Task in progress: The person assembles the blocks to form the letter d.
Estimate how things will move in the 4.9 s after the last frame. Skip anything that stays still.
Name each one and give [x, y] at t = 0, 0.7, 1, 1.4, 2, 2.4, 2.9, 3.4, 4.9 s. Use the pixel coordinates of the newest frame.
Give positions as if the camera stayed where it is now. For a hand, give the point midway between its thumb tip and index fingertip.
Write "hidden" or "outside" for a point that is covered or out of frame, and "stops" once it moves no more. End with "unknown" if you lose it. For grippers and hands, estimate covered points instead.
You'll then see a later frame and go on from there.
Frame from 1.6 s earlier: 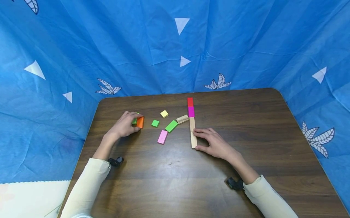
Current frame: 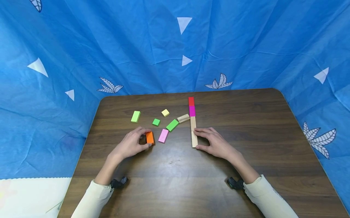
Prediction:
orange rectangular block: [150, 138] [156, 146] [157, 148] [160, 152] [162, 152] [162, 152] [165, 153] [167, 152] [167, 150]
left hand: [149, 139] [155, 148] [156, 150] [158, 154] [161, 156] [160, 156] [164, 160] [167, 157] [167, 155]

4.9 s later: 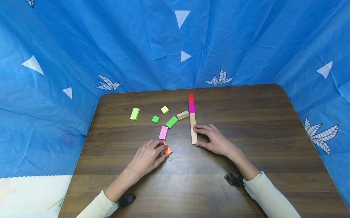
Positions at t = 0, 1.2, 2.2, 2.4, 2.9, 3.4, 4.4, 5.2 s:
left hand: [167, 153] [167, 151] [149, 133] [136, 122] [132, 109] [132, 112] stops

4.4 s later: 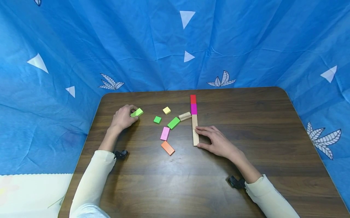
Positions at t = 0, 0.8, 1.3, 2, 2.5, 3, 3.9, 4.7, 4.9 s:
lime green rectangular block: [137, 113] [136, 113] [138, 115] [142, 118] [147, 119] [152, 122] [163, 131] [173, 144] [175, 145]
left hand: [136, 113] [135, 113] [136, 115] [141, 118] [146, 120] [151, 123] [162, 132] [173, 146] [176, 148]

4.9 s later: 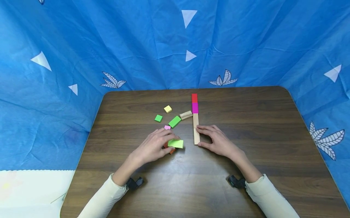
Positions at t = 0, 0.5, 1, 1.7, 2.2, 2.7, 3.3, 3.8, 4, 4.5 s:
lime green rectangular block: [176, 144] [181, 152] stops
left hand: [176, 146] [182, 154] stops

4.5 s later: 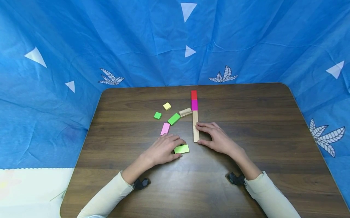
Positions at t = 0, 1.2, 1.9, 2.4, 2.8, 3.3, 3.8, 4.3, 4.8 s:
left hand: [183, 152] [181, 149] [163, 127] [174, 157] [176, 161] stops
right hand: [197, 135] [197, 135] [197, 135] [196, 135] [195, 135] [193, 128] [183, 111] [171, 105] [165, 105]

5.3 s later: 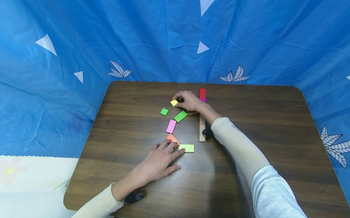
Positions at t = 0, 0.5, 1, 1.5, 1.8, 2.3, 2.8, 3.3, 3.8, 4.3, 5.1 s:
small yellow square block: [174, 103] [176, 103] [178, 107] [182, 111] [184, 114] [189, 123] [194, 133] [197, 140] [198, 145] stops
right hand: [173, 103] [176, 102] [178, 106] [181, 111] [183, 115] [188, 124] [194, 135] [196, 142] [198, 147] stops

